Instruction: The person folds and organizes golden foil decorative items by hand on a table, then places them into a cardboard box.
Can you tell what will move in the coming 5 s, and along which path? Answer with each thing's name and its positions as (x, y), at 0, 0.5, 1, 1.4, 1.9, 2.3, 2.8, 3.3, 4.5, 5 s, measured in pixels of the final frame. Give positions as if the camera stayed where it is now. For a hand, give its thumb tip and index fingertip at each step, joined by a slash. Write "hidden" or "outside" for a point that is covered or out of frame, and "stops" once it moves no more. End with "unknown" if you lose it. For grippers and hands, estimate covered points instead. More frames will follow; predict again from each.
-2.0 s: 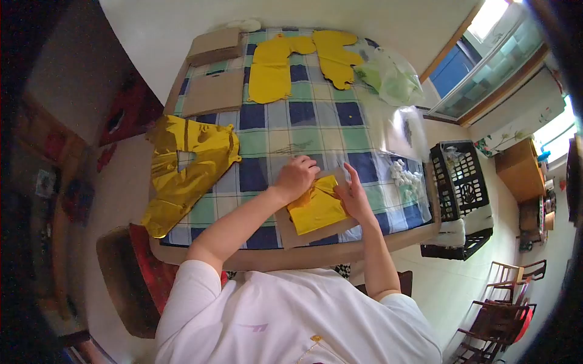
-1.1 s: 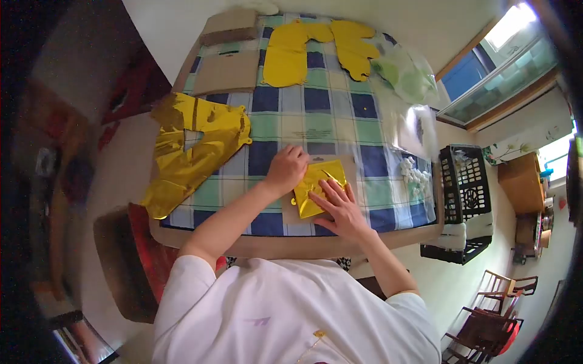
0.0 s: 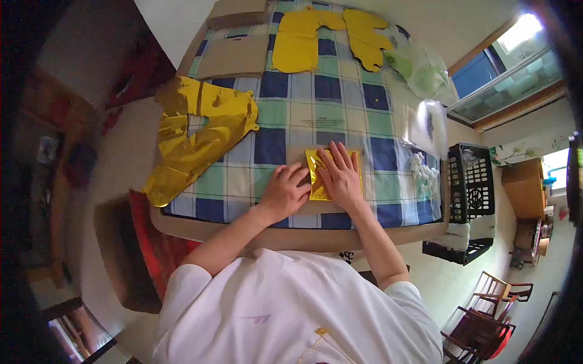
left hand: (305, 195)/(308, 187) (298, 192)/(307, 185) (307, 178)/(308, 162) (319, 181)/(317, 157) (321, 185)/(313, 155) (319, 186)/(314, 157) (313, 185)/(313, 155) (312, 182)/(312, 156) (314, 183)/(313, 156) (297, 169)/(304, 151)
right hand: (322, 170)/(322, 150) (313, 174)/(321, 148) (314, 174)/(320, 148) (323, 168)/(321, 147) (321, 170)/(322, 148) (323, 170)/(329, 145) (340, 168)/(349, 145) (347, 198)/(350, 171) (345, 197)/(334, 178) (348, 197)/(335, 178)

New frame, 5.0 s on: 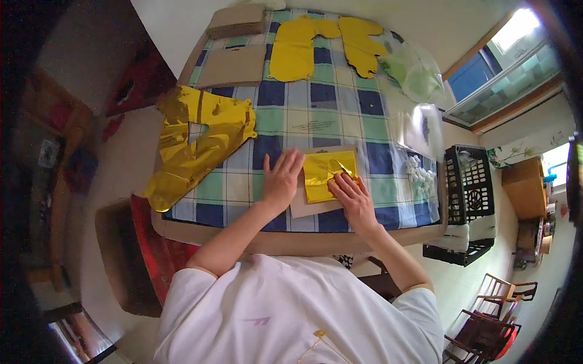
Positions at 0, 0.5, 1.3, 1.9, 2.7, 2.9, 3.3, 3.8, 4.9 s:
folded gold foil balloon: (330, 176) (333, 175) (336, 160) (333, 154) (333, 151) (332, 150) (332, 149) (327, 145) hidden
cardboard backing card: (324, 181) (327, 181) (328, 163) (325, 157) (341, 152) (342, 151) (326, 151) (321, 146) (338, 143)
clear plastic bag with printed warning: (317, 131) (323, 130) (326, 129) (326, 125) (329, 125) (329, 123) (327, 124) (314, 118) (330, 121)
left hand: (294, 174)/(301, 156) (308, 158)/(308, 153) (322, 157)/(316, 140) (309, 143)/(298, 121) (333, 152)/(304, 126) (325, 145)/(304, 126) (330, 151)/(326, 141) (332, 157)/(331, 151) (330, 150)/(309, 117)
right hand: (345, 201)/(332, 182) (346, 200)/(334, 181) (354, 197)/(341, 170) (351, 187)/(341, 167) (349, 175)/(345, 166) (348, 174)/(346, 165) (345, 184)/(338, 167) (344, 176)/(336, 154) (345, 168)/(341, 155)

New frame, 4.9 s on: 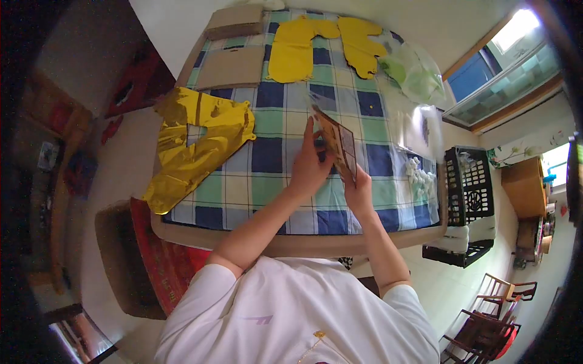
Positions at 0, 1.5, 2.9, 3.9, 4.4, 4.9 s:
cardboard backing card: (337, 146) (313, 158) (313, 155) stops
clear plastic bag with printed warning: (330, 123) (314, 149) (314, 149) stops
left hand: (329, 152)/(309, 119) (286, 187)/(285, 181) (281, 184)/(286, 188) (285, 177)/(289, 179) (286, 179)/(288, 184) (289, 183)/(286, 177)
right hand: (344, 171)/(340, 157) (328, 185)/(317, 167) (300, 189)/(302, 181) (319, 188)/(314, 170) (317, 173)/(316, 150) (320, 182)/(316, 164)

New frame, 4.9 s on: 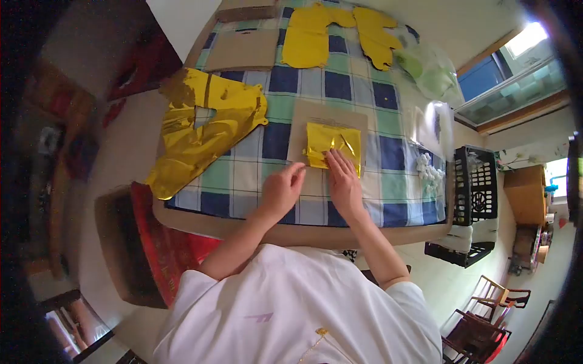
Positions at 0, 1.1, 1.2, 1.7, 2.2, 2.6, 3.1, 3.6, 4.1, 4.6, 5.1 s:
folded gold foil balloon: (333, 148) (335, 143) (335, 143) (337, 143) (335, 144) (333, 144) (333, 144) (333, 143) (330, 136) (348, 164) (336, 157)
cardboard backing card: (328, 140) (329, 137) (329, 136) (330, 136) (329, 137) (330, 136) (331, 135) (331, 135) (333, 136) (349, 166) (338, 159)
clear plastic bag with printed warning: (328, 142) (329, 139) (329, 138) (330, 138) (329, 139) (330, 137) (331, 137) (331, 137) (333, 138) (349, 168) (337, 161)
left hand: (302, 171)/(298, 165) (313, 169)/(308, 147) (311, 168)/(310, 149) (310, 170)/(310, 171) (303, 168)/(302, 143) (304, 153)/(301, 131) (304, 166)/(304, 159) (303, 154)/(304, 144) (293, 158)/(291, 150) (308, 186)/(302, 174) (303, 154)/(302, 148)
right hand: (333, 171)/(330, 154) (323, 151)/(320, 139) (323, 151)/(320, 138) (324, 157)/(319, 140) (327, 160)/(318, 140) (325, 159)/(319, 137) (327, 157)/(320, 136) (318, 164)/(313, 140) (314, 156)/(313, 131) (337, 193)/(329, 173) (354, 171)/(356, 149)

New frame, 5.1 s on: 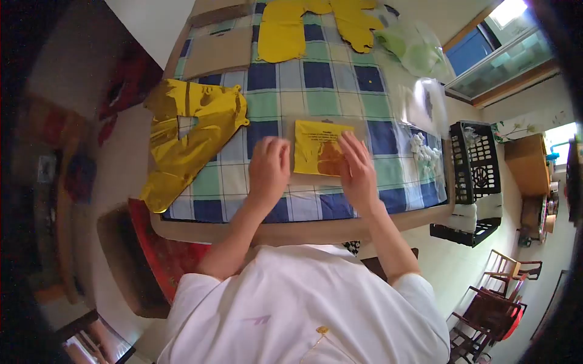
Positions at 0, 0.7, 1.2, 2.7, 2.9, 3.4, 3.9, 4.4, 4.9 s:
thin white plastic straw: hidden hidden hidden (357, 194) (359, 194) (361, 190) (354, 170) (369, 175) (364, 168)
left hand: (287, 151)/(285, 145) (323, 154)/(304, 122) (318, 155)/(300, 122) (328, 185)/(335, 158) (332, 175)/(337, 148) (331, 162)/(326, 134) (337, 171)/(339, 142) (337, 176)/(340, 148) (336, 176)/(340, 147)
right hand: (341, 161)/(340, 138) (329, 144)/(338, 121) (336, 144)/(347, 122) (363, 205)/(364, 201) (364, 205)/(366, 201) (365, 202)/(368, 198) (363, 182)/(366, 180) (374, 189)/(377, 185) (361, 177)/(367, 164)

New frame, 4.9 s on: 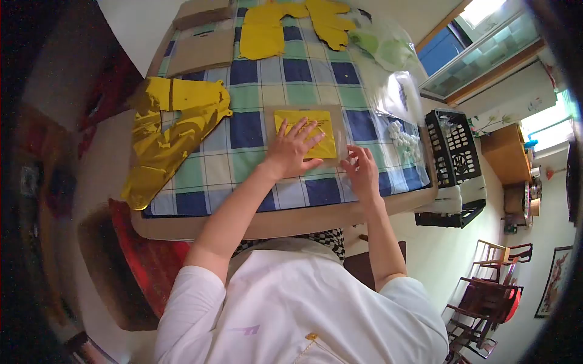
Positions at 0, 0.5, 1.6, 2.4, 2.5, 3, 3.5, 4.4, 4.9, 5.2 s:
folded gold foil balloon: (304, 135) (304, 135) (289, 123) stops
cardboard backing card: (307, 137) (307, 137) (293, 125) stops
clear plastic bag with printed warning: (307, 139) (307, 139) (293, 127) stops
left hand: (320, 162)/(321, 133) (320, 168)/(324, 141) (300, 152)/(308, 139) (299, 173)/(307, 158) (301, 171)/(308, 154) (303, 169)/(308, 154) (331, 163)/(331, 160) (329, 167)/(328, 162) stops
right hand: (344, 162)/(349, 148) (327, 189)/(322, 173) (314, 175)/(305, 155) (332, 157)/(329, 143) (334, 156)/(328, 140) (336, 149)/(342, 144) (333, 148)/(334, 150) stops

